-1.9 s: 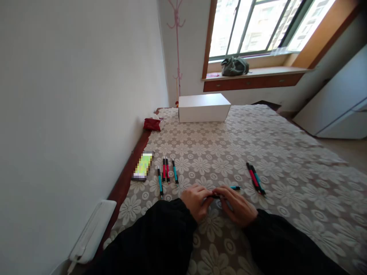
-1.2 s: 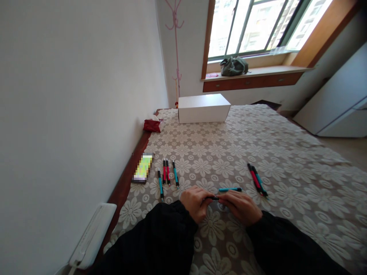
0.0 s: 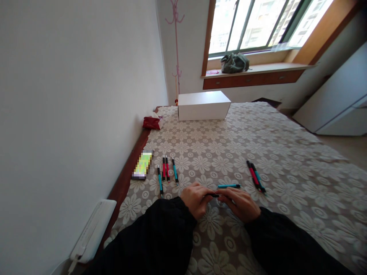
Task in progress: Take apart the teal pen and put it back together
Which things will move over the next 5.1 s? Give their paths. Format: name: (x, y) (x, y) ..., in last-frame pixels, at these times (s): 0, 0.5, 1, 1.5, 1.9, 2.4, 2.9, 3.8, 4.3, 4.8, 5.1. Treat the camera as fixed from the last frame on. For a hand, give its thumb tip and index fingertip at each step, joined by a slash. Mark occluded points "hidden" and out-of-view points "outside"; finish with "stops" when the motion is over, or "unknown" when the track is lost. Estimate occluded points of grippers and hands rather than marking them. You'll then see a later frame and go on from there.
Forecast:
teal pen barrel: (229, 186) (229, 186) (225, 186) (228, 181) (230, 181) (231, 181) (228, 184) (222, 190) (221, 193) stops
black pen grip with refill: (213, 195) (212, 193) (210, 191) (209, 189) (208, 187) (208, 188) (208, 188) (210, 191) stops
left hand: (212, 199)/(216, 195) (210, 197)/(214, 194) (208, 195)/(212, 192) (205, 194)/(212, 190) (205, 193)/(212, 189) (205, 193)/(212, 189) (204, 194)/(212, 189) (210, 195)/(216, 191) stops
right hand: (221, 197)/(215, 195) (235, 186)/(226, 182) (227, 188)/(222, 184) (232, 185)/(221, 177) (232, 184)/(226, 179) (233, 184)/(227, 182) (229, 188)/(222, 186) (222, 193)/(217, 191) (221, 194)/(217, 193) stops

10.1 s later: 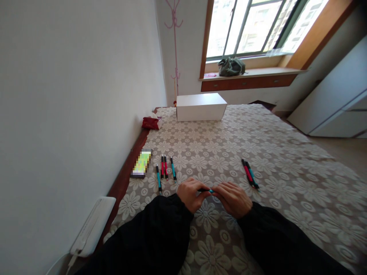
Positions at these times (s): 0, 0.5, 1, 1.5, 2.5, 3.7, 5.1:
left hand: (212, 194)/(211, 191) (211, 193)/(209, 191) (212, 192)/(210, 189) (210, 190)/(209, 188) (211, 191)/(210, 189) (210, 191)/(209, 190) (206, 186)/(206, 184)
right hand: (214, 194)/(213, 195) (214, 194)/(214, 196) (215, 192)/(214, 193) (215, 190)/(213, 188) (215, 191)/(213, 191) (215, 192)/(214, 194) (221, 186)/(219, 182)

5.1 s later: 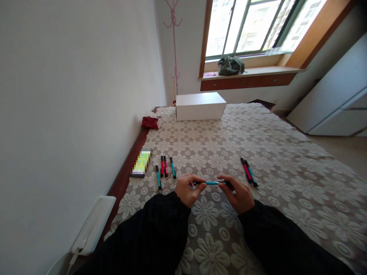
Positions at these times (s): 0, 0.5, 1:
black pen grip with refill: (200, 183) (205, 188) (204, 186)
left hand: (205, 185)/(205, 182) (210, 192)/(209, 188) (208, 190)/(207, 186)
right hand: (220, 184)/(218, 180) (224, 178)/(222, 173) (225, 180)/(225, 179)

